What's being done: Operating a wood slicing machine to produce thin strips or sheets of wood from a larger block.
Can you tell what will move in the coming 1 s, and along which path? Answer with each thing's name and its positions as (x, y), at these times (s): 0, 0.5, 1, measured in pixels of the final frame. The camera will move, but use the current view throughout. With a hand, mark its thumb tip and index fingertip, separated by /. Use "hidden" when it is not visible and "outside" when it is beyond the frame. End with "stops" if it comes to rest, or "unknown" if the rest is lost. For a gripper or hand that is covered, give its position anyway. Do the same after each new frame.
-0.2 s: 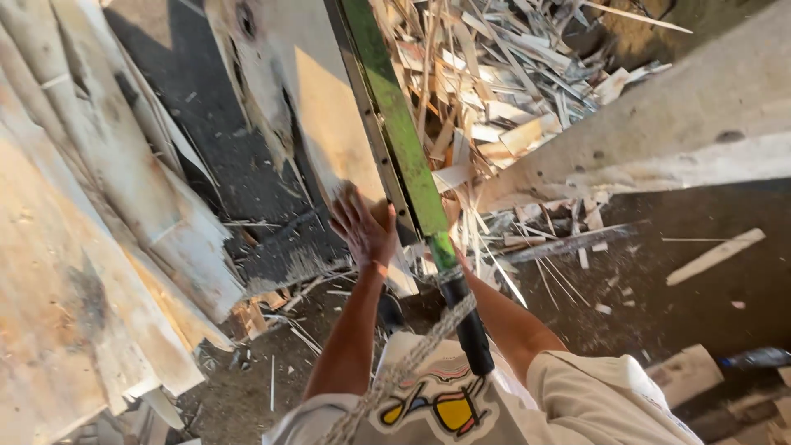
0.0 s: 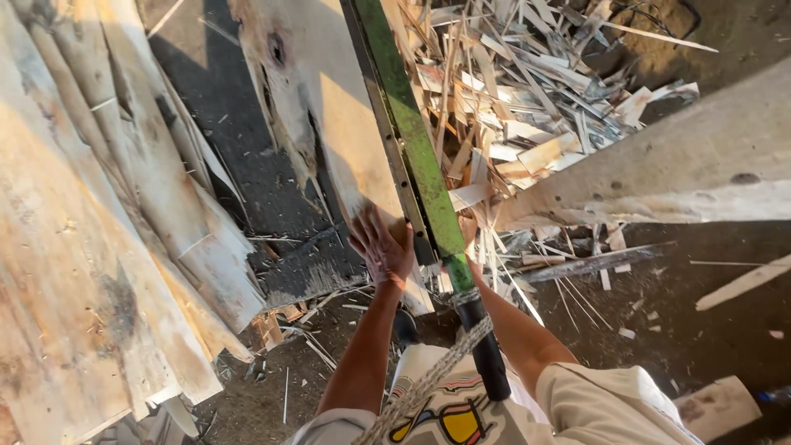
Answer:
long thin wood veneer strip: hidden (427, 112) (477, 121)
right hand: (468, 259)/(450, 267) (477, 245)/(474, 251) (519, 256)/(528, 231)

